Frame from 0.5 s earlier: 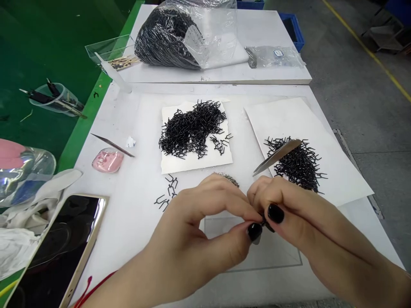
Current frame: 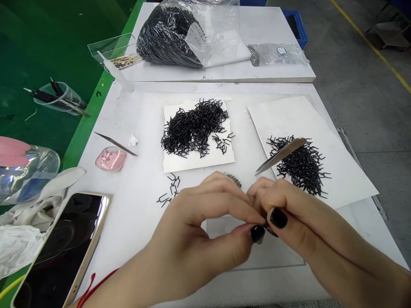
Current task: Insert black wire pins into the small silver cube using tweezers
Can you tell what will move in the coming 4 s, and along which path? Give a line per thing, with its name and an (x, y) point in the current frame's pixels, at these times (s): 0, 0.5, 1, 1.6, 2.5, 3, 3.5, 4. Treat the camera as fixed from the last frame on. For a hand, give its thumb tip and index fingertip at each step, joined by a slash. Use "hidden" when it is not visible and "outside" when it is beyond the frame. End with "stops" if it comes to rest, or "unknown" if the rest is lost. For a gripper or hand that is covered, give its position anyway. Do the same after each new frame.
small silver cube: (259, 240) (259, 240) (259, 240) (259, 240) (259, 240) (259, 240) (259, 240) (250, 228)
black forked wire pin: (268, 228) (270, 230) (267, 228) (268, 223) (267, 220) (267, 218) hidden hidden
left hand: (248, 228)/(277, 235) (250, 232)/(278, 243) (250, 231)/(269, 241) (249, 228)/(269, 230) (253, 227)/(269, 226) (256, 225)/(273, 229) (250, 235)/(265, 219) (248, 234)/(257, 227)
right hand: (269, 214)/(262, 236) (269, 217)/(268, 239) (267, 217)/(257, 235) (267, 206)/(265, 234) (270, 208)/(266, 233) (274, 205)/(274, 233) unknown

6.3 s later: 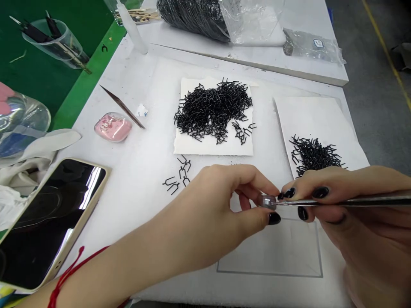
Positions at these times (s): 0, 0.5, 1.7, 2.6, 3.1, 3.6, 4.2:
small silver cube: (268, 202) (268, 202) (265, 193) (259, 182) (272, 209) stops
silver tweezers: (339, 183) (346, 204) (347, 175) (354, 169) (360, 213) (352, 213) (350, 213)
left hand: (267, 215)/(282, 209) (266, 212)/(279, 209) (268, 202)/(273, 191) (264, 192)/(266, 182) (272, 215)/(282, 213) (270, 218)/(280, 216) (271, 215)/(281, 211)

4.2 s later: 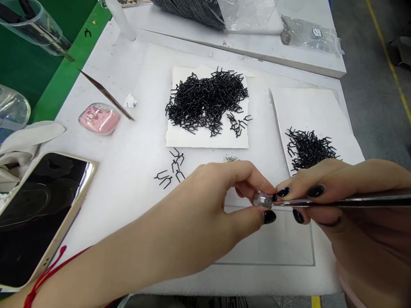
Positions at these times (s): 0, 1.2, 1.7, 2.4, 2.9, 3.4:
small silver cube: (263, 200) (263, 200) (263, 200) (263, 199) (263, 200) (255, 174)
silver tweezers: (344, 202) (343, 201) (342, 201) (342, 202) (341, 202) (344, 156)
left hand: (264, 207)/(274, 203) (263, 209)/(275, 205) (261, 208)/(273, 205) (262, 208)/(272, 205) (261, 208)/(270, 206) (262, 185)/(266, 174)
right hand: (307, 209)/(321, 207) (303, 204)/(309, 203) (307, 207)/(315, 207) (322, 209)/(317, 209) (304, 214)/(318, 221) (301, 160)/(301, 157)

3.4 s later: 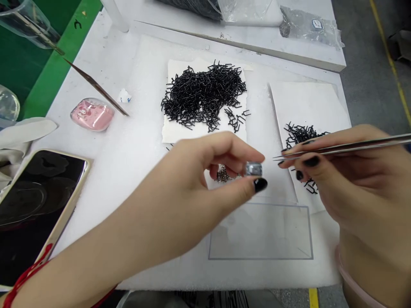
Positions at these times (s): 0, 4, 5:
small silver cube: (253, 169) (252, 168) (249, 157)
silver tweezers: (344, 149) (336, 174) (326, 151)
left hand: (260, 180)/(264, 168) (258, 179)/(261, 168) (255, 168)/(258, 155)
right hand: (300, 154)/(299, 151) (297, 178)/(297, 173) (269, 166)/(267, 166)

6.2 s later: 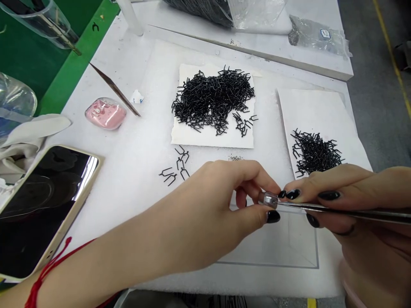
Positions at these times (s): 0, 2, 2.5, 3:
small silver cube: (268, 199) (272, 203) (328, 295) (317, 294)
silver tweezers: (347, 212) (365, 159) (318, 173) (257, 192)
left hand: (267, 208)/(281, 205) (272, 212)/(283, 205) outside/(348, 305) outside/(324, 303)
right hand: (329, 217)/(333, 217) (319, 163)/(321, 159) unknown

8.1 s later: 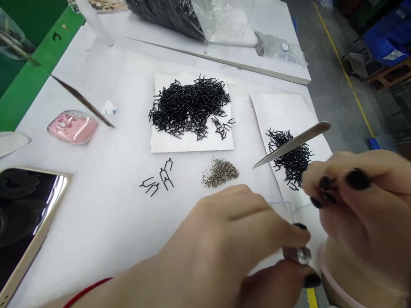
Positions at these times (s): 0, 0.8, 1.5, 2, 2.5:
small silver cube: (297, 254) (276, 239) (263, 230) (291, 244) (275, 219)
black forked wire pin: hidden (291, 205) (303, 184) (359, 220) (301, 209)
left hand: (291, 253)/(309, 244) (269, 212)/(299, 222) (254, 234)/(272, 223) (288, 277)/(314, 254) (286, 236)/(285, 225)

